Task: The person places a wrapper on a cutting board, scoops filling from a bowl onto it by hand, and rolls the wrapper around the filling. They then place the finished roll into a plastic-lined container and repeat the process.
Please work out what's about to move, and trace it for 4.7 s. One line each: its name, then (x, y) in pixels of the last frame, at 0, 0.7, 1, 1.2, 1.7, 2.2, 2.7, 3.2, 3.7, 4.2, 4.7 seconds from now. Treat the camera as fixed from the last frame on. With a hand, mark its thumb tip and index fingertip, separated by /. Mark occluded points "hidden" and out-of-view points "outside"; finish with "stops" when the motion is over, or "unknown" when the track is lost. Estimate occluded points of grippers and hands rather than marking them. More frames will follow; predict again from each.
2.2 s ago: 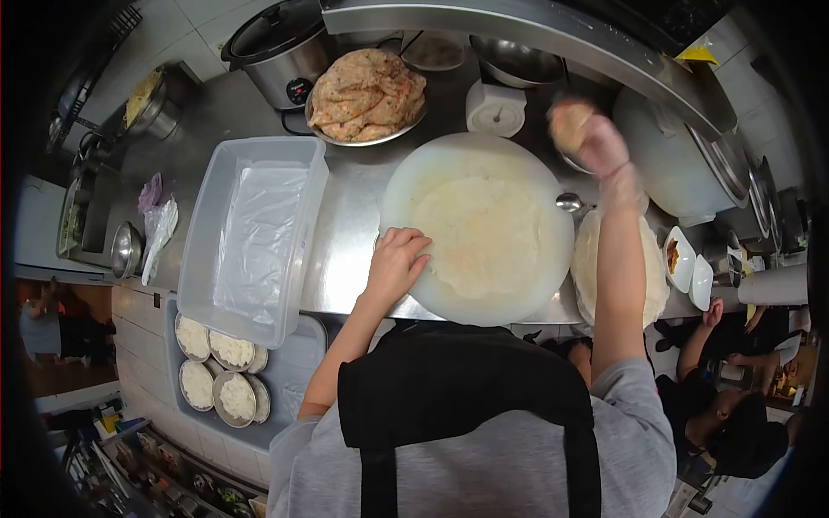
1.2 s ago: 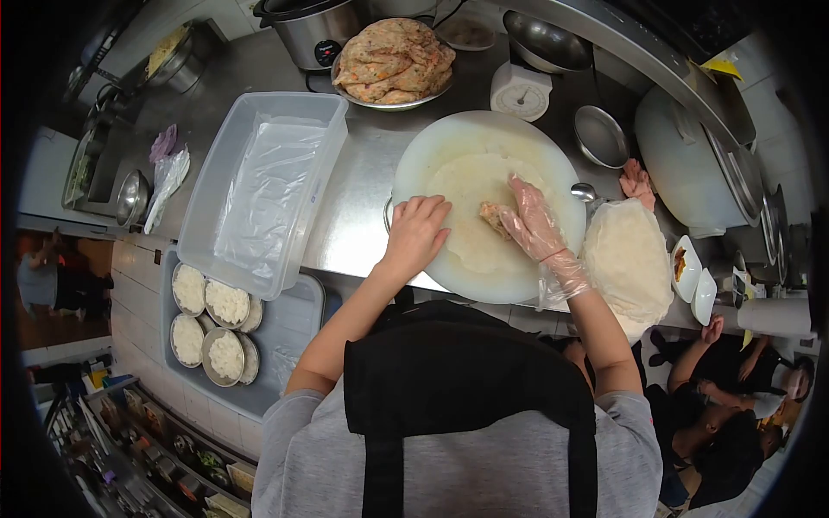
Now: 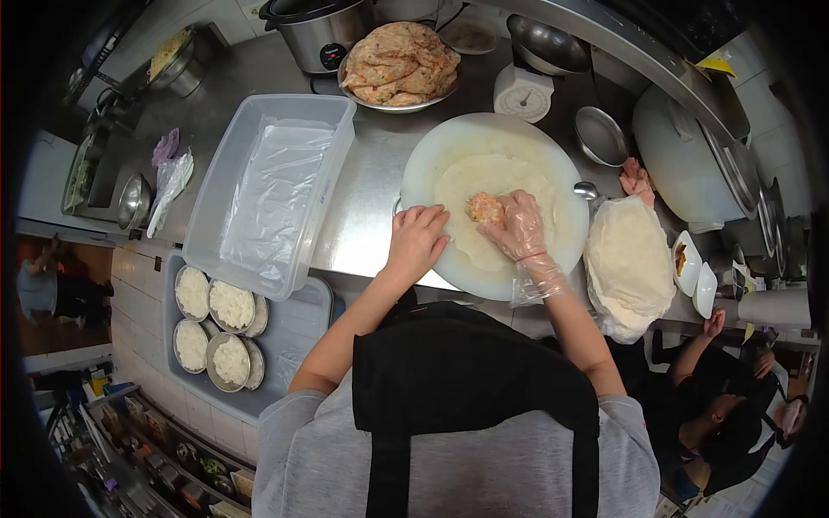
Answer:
portion of meat filling: (488, 210) (483, 210) (475, 201) (479, 204) (473, 201) (463, 199) (460, 197) (458, 196) (451, 193) (454, 195) (463, 198)
left hand: (445, 239)/(447, 214) (453, 255)/(460, 233) (452, 257)/(459, 238) (450, 257)/(458, 238) (457, 228)/(451, 177) (455, 236)/(449, 174) (448, 229)/(440, 168) stops
right hand: (489, 223)/(500, 198) (486, 257)/(485, 209) (473, 242)/(466, 200) (483, 219)/(487, 194) (471, 213)/(478, 202) (456, 208)/(462, 197) (458, 231)/(456, 193) (462, 211)/(463, 187) (447, 202)/(450, 188) (454, 209)/(460, 183) (468, 210)/(473, 196)

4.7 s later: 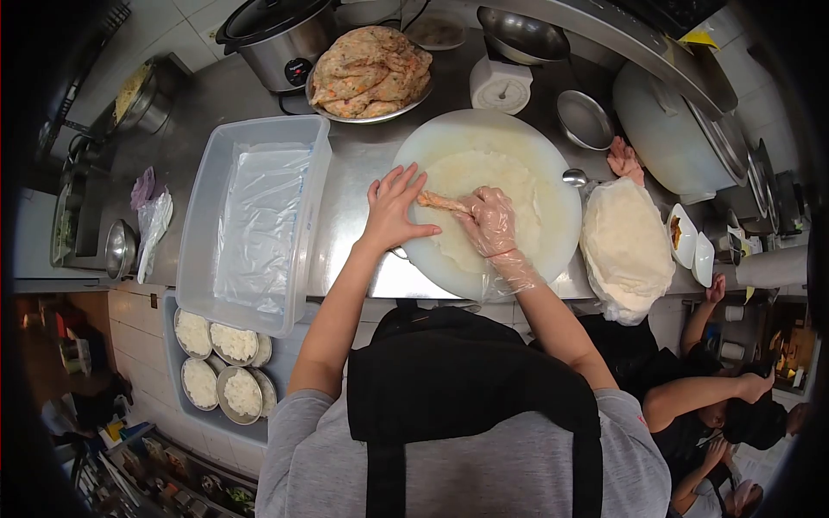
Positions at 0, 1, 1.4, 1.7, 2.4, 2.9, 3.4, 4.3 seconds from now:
portion of meat filling: (452, 205) (462, 209) (462, 208) (465, 208) stops
right hand: (459, 216)/(462, 201) (484, 223)/(488, 204) (485, 219)/(483, 199) (489, 223)/(491, 203) (499, 222)/(499, 202) (503, 227)/(508, 208) (499, 222)/(497, 205) (497, 227)/(495, 209)

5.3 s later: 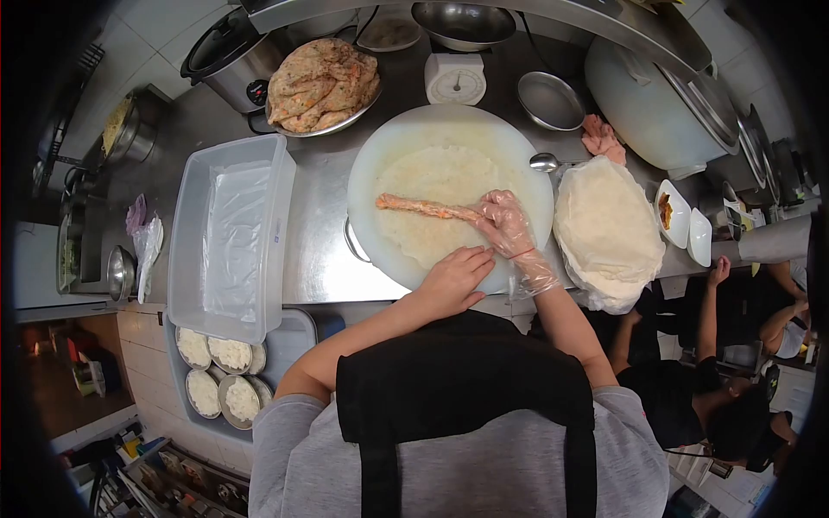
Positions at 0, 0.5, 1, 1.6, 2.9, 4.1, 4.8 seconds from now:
thin round spring roll wrapper: (440, 208) (440, 208) (440, 208) (440, 208) (440, 208) (459, 183) (455, 190)
left hand: (479, 296)/(492, 263) (478, 296)/(492, 261) (476, 297)/(492, 262) (475, 299)/(489, 264) (410, 280)/(421, 254) (431, 180)/(432, 164) (418, 204)/(421, 183)
right hand: (476, 223)/(474, 207) (493, 225)/(491, 202) (494, 228)/(499, 211) (447, 225)/(446, 202) (414, 211)/(419, 201) (493, 182)/(499, 177) (500, 207)/(507, 194)

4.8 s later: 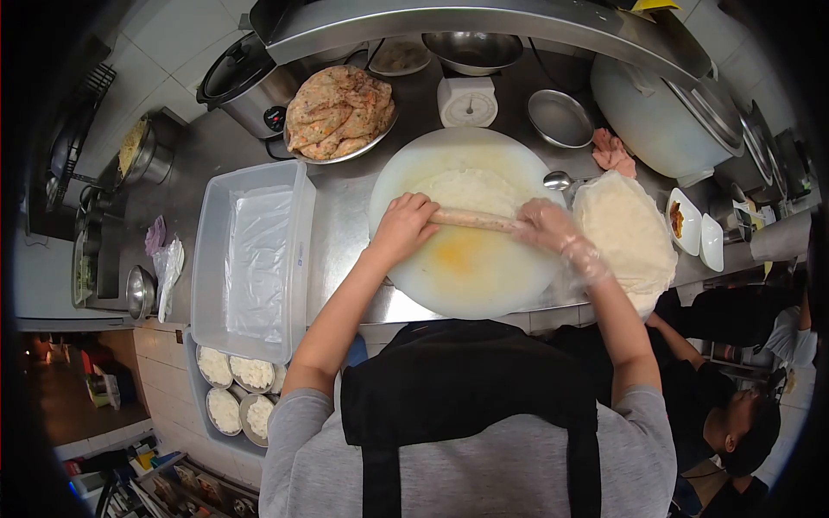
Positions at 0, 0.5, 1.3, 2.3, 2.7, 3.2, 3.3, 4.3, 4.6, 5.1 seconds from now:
left hand: (438, 227)/(439, 207) (517, 241)/(514, 221) (453, 228)/(446, 208) (435, 230)/(434, 215) (448, 233)/(446, 217) (468, 236)/(464, 219) (471, 236)/(467, 219) (500, 242)/(491, 222) stops
right hand: (517, 227)/(523, 215) (480, 179)/(488, 187) (461, 174)/(473, 178) (446, 182)/(462, 181) (449, 184)/(462, 181) (447, 182)/(464, 182) (448, 182)/(464, 182) (687, 185)/(691, 187) (700, 205)/(696, 185) (654, 179)/(654, 173)

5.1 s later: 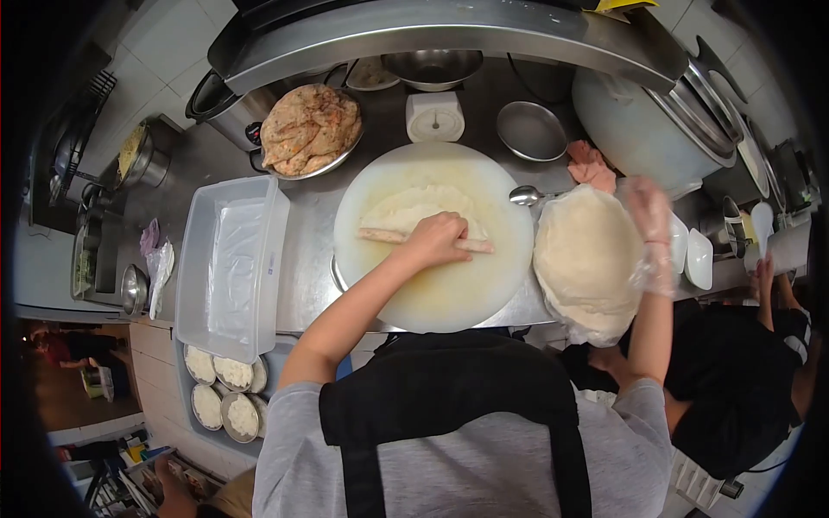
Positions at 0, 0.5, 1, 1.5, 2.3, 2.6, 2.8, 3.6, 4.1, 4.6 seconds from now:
thin round spring roll wrapper: (424, 227) (413, 233) (423, 223) (421, 238) (415, 226) (421, 221) (423, 218) (420, 248) stops
left hand: (465, 258)/(457, 239) (409, 251)/(402, 234) (411, 253)/(408, 235) (384, 249)/(384, 237) (424, 257)/(430, 219) (422, 242)/(427, 209) (414, 240)/(425, 219) (431, 291)/(425, 246) (435, 290)/(426, 246) (439, 294)/(427, 250)
right hand: (627, 193)/(629, 187) (427, 251)/(427, 235) (419, 252)/(425, 241) (457, 247)/(467, 236) (460, 229)/(462, 221) (442, 231)/(436, 221) (442, 227)/(440, 218) (499, 151)/(499, 146) (537, 131)/(546, 123) (453, 228)/(466, 214)

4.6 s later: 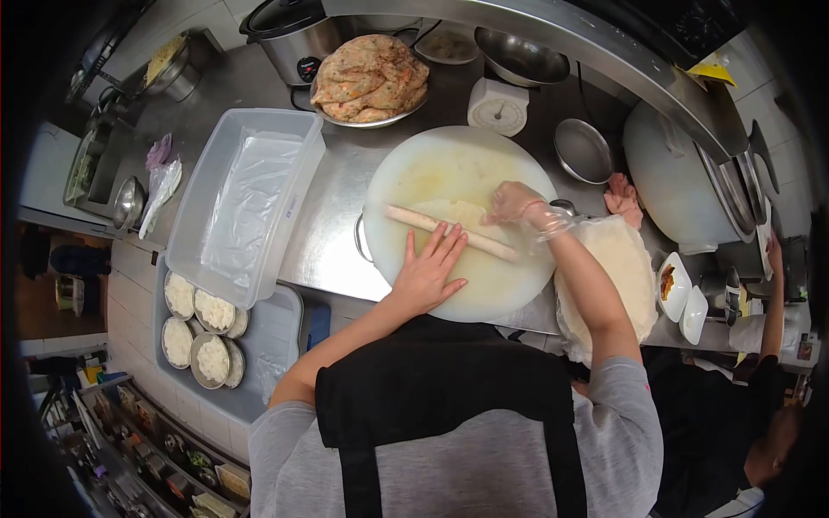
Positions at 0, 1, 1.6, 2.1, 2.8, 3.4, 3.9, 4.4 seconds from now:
thin round spring roll wrapper: (453, 231) hidden (450, 230) (450, 231) (451, 232) (453, 230) (463, 220) (463, 208)
right hand: (491, 220)/(504, 210) (578, 156)/(590, 145) (448, 214)/(464, 201) (447, 206)/(463, 184) (498, 236)/(515, 217) (479, 211)/(504, 200) (488, 231)/(495, 227) (485, 221)/(482, 217)

